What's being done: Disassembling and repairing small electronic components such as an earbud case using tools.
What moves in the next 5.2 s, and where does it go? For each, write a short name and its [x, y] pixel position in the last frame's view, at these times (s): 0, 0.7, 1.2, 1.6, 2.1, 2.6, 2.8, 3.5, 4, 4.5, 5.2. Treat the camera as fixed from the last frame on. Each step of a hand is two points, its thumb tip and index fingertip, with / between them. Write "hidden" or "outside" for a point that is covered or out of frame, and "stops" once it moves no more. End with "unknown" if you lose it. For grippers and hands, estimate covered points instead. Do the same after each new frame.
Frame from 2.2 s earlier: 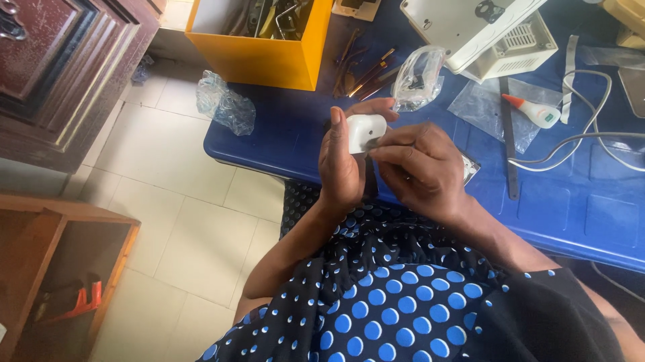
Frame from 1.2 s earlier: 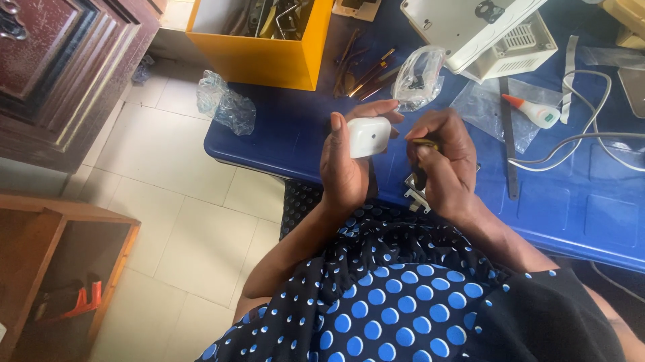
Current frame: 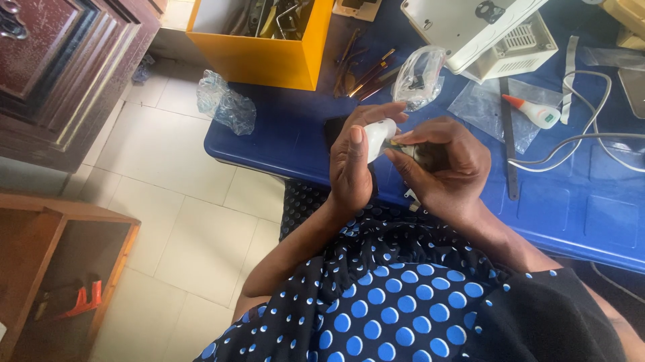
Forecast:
white earbud case: [378, 139] [381, 139] [377, 138] [381, 143] [384, 144] [384, 145] [380, 136] [414, 118] [411, 116] [408, 94] [402, 98]
dark screwdriver with yellow accents: [415, 153] [414, 148] [424, 133] [420, 136] [425, 139] [425, 140] [427, 136] [434, 124] [438, 117] [443, 112] [443, 113]
left hand: [351, 128]/[396, 114] [366, 140]/[400, 108] [373, 146]/[390, 102] [412, 178]/[373, 101] [417, 184]/[385, 102] [416, 184]/[389, 103] [411, 171]/[383, 90] [426, 140]/[438, 58] [421, 140]/[426, 73] [403, 117]/[408, 71] [401, 105]/[404, 80]
right hand: [392, 157]/[409, 140] [398, 151]/[422, 141] [412, 139]/[438, 125] [408, 144]/[418, 131] [407, 144]/[417, 136] [407, 142]/[416, 135] [401, 143]/[409, 138] [424, 95]/[433, 88] [428, 102]/[416, 92] [439, 89]/[427, 85] [447, 100]/[432, 89]

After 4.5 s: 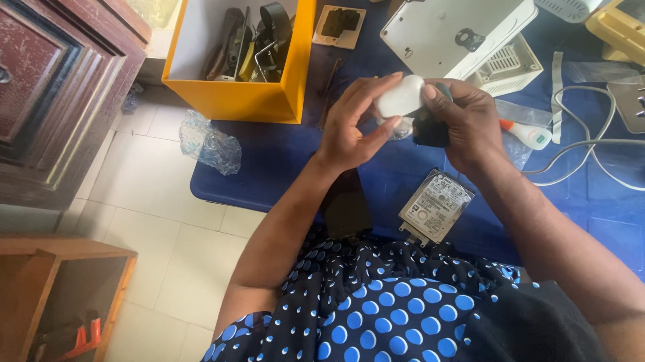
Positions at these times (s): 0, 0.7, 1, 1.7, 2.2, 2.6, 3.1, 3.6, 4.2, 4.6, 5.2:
white earbud case: [400, 98] [394, 102] [388, 108] [394, 109] [391, 100] [391, 97] [394, 90] [396, 92] [401, 103] [400, 104] [394, 113]
dark screwdriver with yellow accents: [436, 113] [436, 114] [413, 123] [426, 118] [440, 103] [434, 106] [440, 100] [439, 115] [450, 105] [438, 116] [445, 108]
left hand: [397, 120]/[397, 75] [394, 109]/[395, 84] [394, 113]/[396, 91] [390, 113]/[398, 88] [386, 106]/[391, 80] [388, 106]/[391, 79] [392, 110]/[388, 71] [398, 115]/[393, 74] [407, 127]/[402, 84] [405, 128]/[403, 84] [391, 115]/[391, 87]
right hand: [430, 91]/[419, 87] [438, 101]/[423, 91] [405, 114]/[416, 101] [422, 92]/[425, 83] [418, 109]/[412, 89] [402, 115]/[406, 93] [409, 105]/[412, 95] [409, 110]/[415, 101] [419, 102]/[429, 99] [409, 115]/[417, 105] [412, 112]/[415, 96]

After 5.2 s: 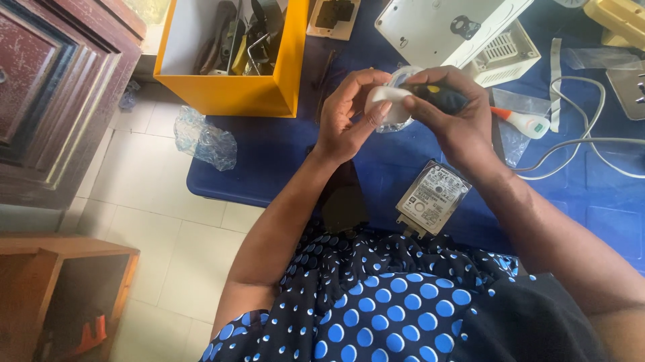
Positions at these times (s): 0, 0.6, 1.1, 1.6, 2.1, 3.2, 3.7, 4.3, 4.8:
dark screwdriver with yellow accents: [441, 98] [445, 90] [447, 88] [448, 87] [443, 88] [441, 92] [423, 112] [429, 105] [427, 107]
right hand: [407, 102]/[410, 86] [417, 91]/[416, 82] [423, 86]/[419, 77] [424, 86]/[420, 76] [417, 94]/[419, 78] [408, 101]/[412, 84] [381, 129]/[401, 82] [390, 127]/[401, 79] [395, 117]/[395, 87]

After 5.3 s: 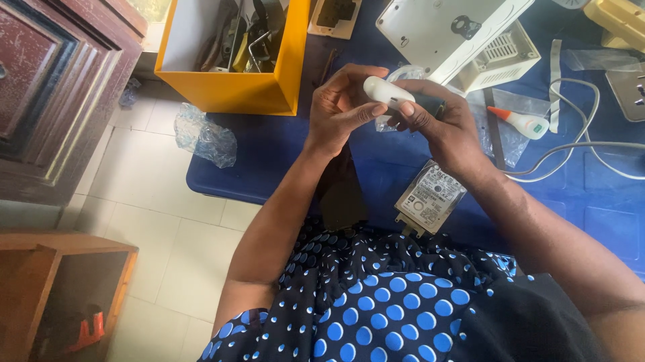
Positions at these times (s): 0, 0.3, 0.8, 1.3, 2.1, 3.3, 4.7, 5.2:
white earbud case: [389, 95] [380, 91] [376, 93] [376, 96] [383, 94] [377, 85] [391, 99] [391, 100]
dark screwdriver with yellow accents: [428, 105] [431, 103] [444, 97] [436, 103] [429, 110] [437, 99] [420, 115] [423, 107]
left hand: [383, 108]/[380, 75] [378, 99]/[373, 80] [374, 95]/[370, 78] [376, 94]/[374, 81] [389, 101]/[386, 80] [371, 88]/[367, 71] [389, 109]/[393, 79] [392, 110]/[393, 81]
right hand: [405, 106]/[391, 87] [409, 98]/[394, 93] [416, 98]/[420, 85] [403, 106]/[407, 96] [397, 111]/[413, 102] [406, 101]/[416, 91] [416, 96]/[412, 94] [424, 87]/[419, 87]

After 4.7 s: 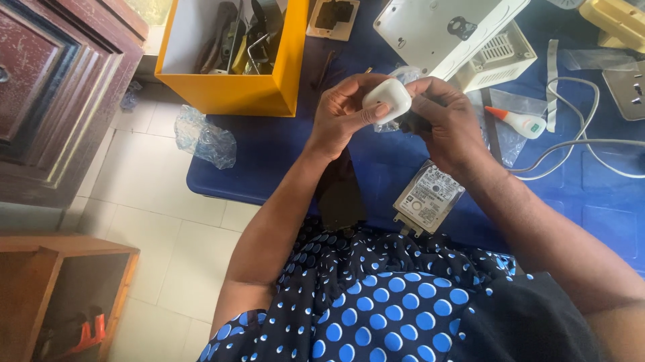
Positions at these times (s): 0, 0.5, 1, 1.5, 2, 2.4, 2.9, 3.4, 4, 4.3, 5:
white earbud case: [387, 101] [387, 102] [408, 75] [409, 77] [421, 98] [425, 97] [434, 100] [430, 96] [437, 98] [438, 95] [422, 93]
dark screwdriver with yellow accents: [415, 117] [418, 108] [416, 116] [431, 129] [436, 138] [460, 120] [467, 119] [476, 118] [464, 123] [465, 120] [436, 134]
left hand: [385, 110]/[388, 82] [388, 111]/[389, 83] [404, 89]/[408, 55] [405, 84]/[411, 58] [419, 99]/[427, 76] [417, 100]/[426, 74] [421, 105]/[427, 75] [415, 104]/[419, 80] [415, 115]/[427, 94] [429, 117]/[435, 77] [419, 111]/[428, 65]
right hand: [411, 97]/[407, 96] [419, 89]/[414, 89] [420, 92]/[412, 93] [431, 104]/[426, 99] [429, 118]/[424, 113] [433, 117]/[435, 106] [435, 122]/[448, 105] [436, 125]/[474, 92] [449, 111]/[453, 87] [448, 110]/[456, 84] [431, 114]/[433, 97]

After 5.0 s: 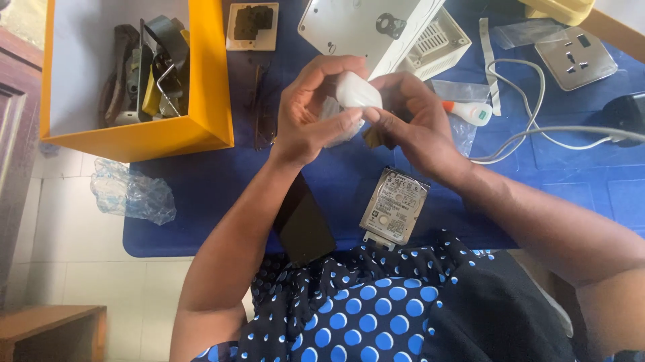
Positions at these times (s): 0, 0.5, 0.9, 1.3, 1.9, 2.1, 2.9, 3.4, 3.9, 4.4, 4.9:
white earbud case: [358, 95] [311, 21] [324, 9] outside [338, 3] [336, 4] [341, 7] [341, 10] [346, 10] outside outside
dark screwdriver with yellow accents: [381, 133] hidden hidden hidden [395, 47] [394, 48] [398, 50] [395, 52] [394, 52] hidden hidden
left hand: [358, 115]/[356, 66] [318, 12]/outside outside outside [314, 17]/outside [310, 18]/outside [307, 18]/outside [310, 22]/outside [316, 35]/outside [363, 36]/outside [357, 42]/outside
right hand: [371, 115]/[371, 95] [306, 80]/[316, 36] [318, 73]/[317, 4] [351, 27]/outside outside outside outside outside outside outside [370, 4]/outside

